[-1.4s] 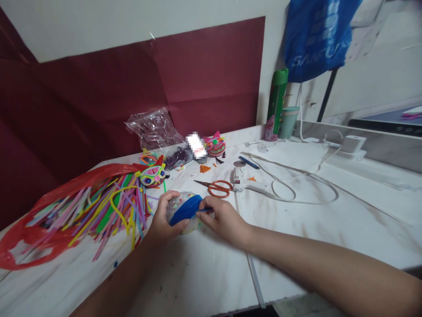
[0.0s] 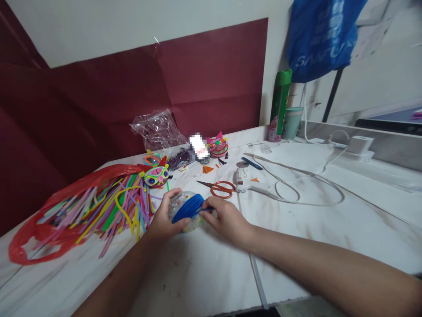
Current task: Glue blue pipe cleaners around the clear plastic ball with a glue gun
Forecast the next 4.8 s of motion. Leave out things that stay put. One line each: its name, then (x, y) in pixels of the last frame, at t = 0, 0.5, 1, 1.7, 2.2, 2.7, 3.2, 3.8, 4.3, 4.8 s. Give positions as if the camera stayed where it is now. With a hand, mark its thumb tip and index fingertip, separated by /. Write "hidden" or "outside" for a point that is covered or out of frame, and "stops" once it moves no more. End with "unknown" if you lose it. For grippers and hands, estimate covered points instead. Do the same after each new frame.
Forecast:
clear plastic ball wrapped with blue pipe cleaners: (187, 210) (187, 210) (186, 211) (179, 204) (178, 203) (178, 203) (182, 203) stops
white glue gun: (242, 182) (242, 182) (242, 182) (242, 182) (240, 180) (235, 171) (211, 202) (209, 204) (211, 201) (212, 200)
left hand: (189, 218)/(179, 191) (192, 220)/(184, 194) (188, 215)/(179, 193) (174, 201)/(170, 190) (172, 200)/(169, 190) (173, 201)/(169, 190) (177, 203)/(172, 189) stops
right hand: (203, 213)/(203, 213) (204, 213)/(203, 213) (206, 198)/(205, 186) (239, 155)/(237, 164) (253, 189)/(248, 187) (240, 179)/(237, 182) (219, 212)/(221, 215) (219, 214)/(224, 219) (220, 212)/(221, 218) (221, 211)/(222, 218)

